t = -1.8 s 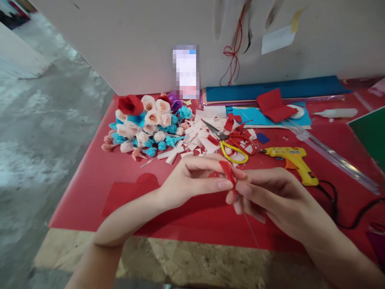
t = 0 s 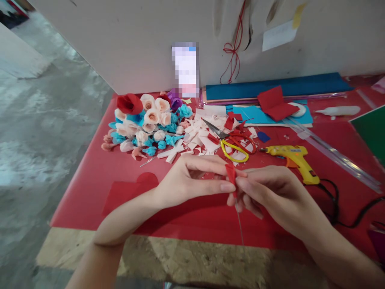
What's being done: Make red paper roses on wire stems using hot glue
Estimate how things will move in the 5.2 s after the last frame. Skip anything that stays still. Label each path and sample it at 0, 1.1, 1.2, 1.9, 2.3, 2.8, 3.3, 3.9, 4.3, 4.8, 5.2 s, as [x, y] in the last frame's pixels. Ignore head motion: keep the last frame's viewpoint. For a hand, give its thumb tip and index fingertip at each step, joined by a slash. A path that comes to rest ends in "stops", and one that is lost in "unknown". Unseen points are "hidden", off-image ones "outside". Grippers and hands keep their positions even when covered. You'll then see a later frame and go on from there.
red paper rosebud on wire stem: [231, 174] [231, 177] [231, 177] [231, 176] [231, 168] [229, 168] [226, 168] [236, 191] [234, 196] [225, 186] [221, 180]
left hand: [236, 191]/[250, 179] [235, 193]/[251, 179] [235, 193]/[251, 181] [233, 190]/[249, 181] [235, 185]/[246, 178] [231, 178]/[244, 186] [231, 178]/[239, 181] [231, 188]/[246, 179] [232, 191]/[236, 184] [232, 186]/[235, 179] [230, 186]/[227, 180]
right hand: [232, 181]/[247, 217] [231, 181]/[234, 211] [233, 181]/[234, 212] [228, 200]/[235, 212] [231, 188]/[230, 196] [229, 187]/[230, 198] [225, 186]/[228, 188] [229, 178]/[219, 185] [228, 177]/[219, 181] [230, 176]/[222, 184] [227, 179]/[226, 190]

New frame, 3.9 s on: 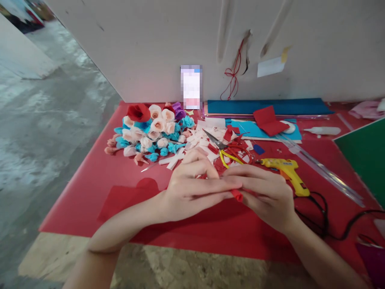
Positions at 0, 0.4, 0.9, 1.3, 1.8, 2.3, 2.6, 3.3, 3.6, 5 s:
red paper rosebud on wire stem: [236, 194] [235, 199] [226, 190] [223, 186] [231, 167] hidden hidden hidden [207, 199] [248, 196]
red crepe paper petal: hidden hidden hidden hidden hidden hidden [189, 186] [189, 187] [196, 188] [247, 186]
left hand: [232, 191]/[245, 184] [233, 195]/[236, 188] [233, 191]/[236, 184] [231, 191]/[228, 185] [200, 166]/[207, 160] [187, 191]/[190, 189] [187, 189]/[187, 192] [184, 189]/[185, 191] [188, 183]/[193, 177] [242, 186]/[263, 190]
right hand: [230, 183]/[221, 189] [229, 183]/[221, 186] [231, 182]/[224, 189] [228, 184]/[227, 195] [233, 174]/[228, 176] [226, 224]/[218, 228] [226, 229]/[216, 232] [228, 227]/[216, 230] [218, 196]/[207, 200] [248, 190]/[247, 201]

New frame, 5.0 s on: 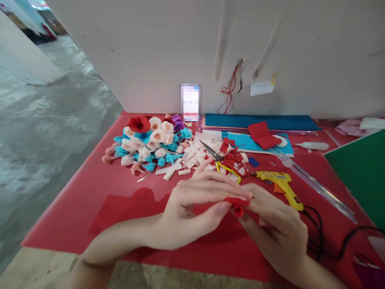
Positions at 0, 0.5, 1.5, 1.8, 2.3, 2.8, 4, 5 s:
red paper rosebud on wire stem: [238, 211] [235, 205] [231, 199] [233, 195] [234, 196] [235, 195] [229, 197] [229, 200]
red crepe paper petal: [237, 201] [239, 199] [241, 199] [243, 196] [243, 197] [244, 194] [238, 191] [238, 198]
left hand: [232, 202]/[251, 206] [227, 200]/[249, 203] [236, 207]/[253, 198] [237, 203]/[256, 197] [237, 204]/[256, 194] [228, 197]/[250, 187] [220, 194]/[226, 200] [234, 208]/[238, 203]
right hand: [238, 205]/[237, 217] [234, 204]/[232, 211] [233, 202]/[236, 213] [233, 200]/[234, 208] [232, 200]/[233, 207] [230, 201]/[230, 199] [227, 206]/[234, 213] [230, 206]/[231, 208]

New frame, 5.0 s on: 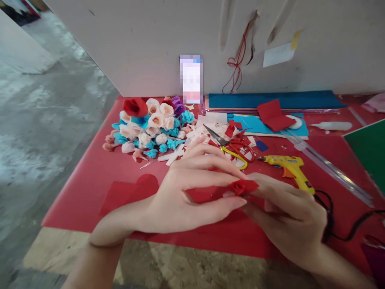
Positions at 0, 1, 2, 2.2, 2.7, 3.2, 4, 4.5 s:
red paper rosebud on wire stem: [239, 188] [239, 190] [241, 183] [237, 193] [253, 213] [251, 216] [251, 218] [249, 214]
red crepe paper petal: [249, 185] [251, 190] [253, 181] [248, 188] [246, 209] [244, 211] stops
left hand: [245, 196]/[251, 191] [246, 198]/[255, 200] [230, 171]/[256, 170] [230, 188]/[262, 171] [235, 216]/[246, 218] [237, 218]/[237, 214] [237, 218]/[237, 219] [240, 219]/[238, 217]
right hand: [240, 194]/[241, 197] [233, 198]/[237, 195] [239, 196]/[243, 208] [243, 206]/[246, 220] [246, 217]/[247, 224] [249, 224]/[259, 234] [256, 223]/[260, 234] [251, 218]/[253, 232]

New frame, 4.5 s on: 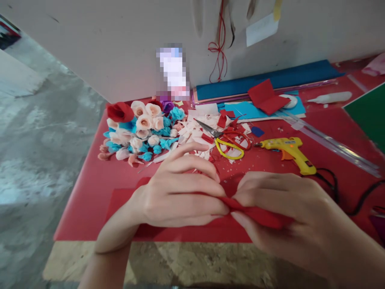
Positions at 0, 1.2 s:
right hand: [239, 209]/[242, 223] [239, 207]/[228, 212]

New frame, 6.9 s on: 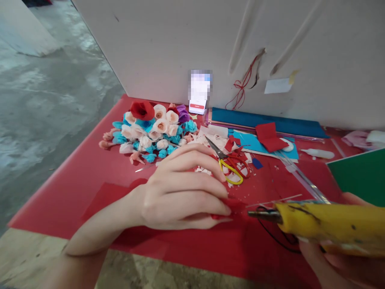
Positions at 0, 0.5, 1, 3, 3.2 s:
red paper rosebud on wire stem: [232, 206] [226, 175] [237, 203] [243, 219] [244, 219]
yellow hot glue gun: hidden [306, 166] [279, 179] [289, 179] [289, 179]
red crepe paper petal: [225, 214] [221, 177] [227, 202] [252, 219] [252, 220]
left hand: [231, 214]/[225, 209] [227, 182]/[224, 179] [239, 212]/[232, 206] unknown

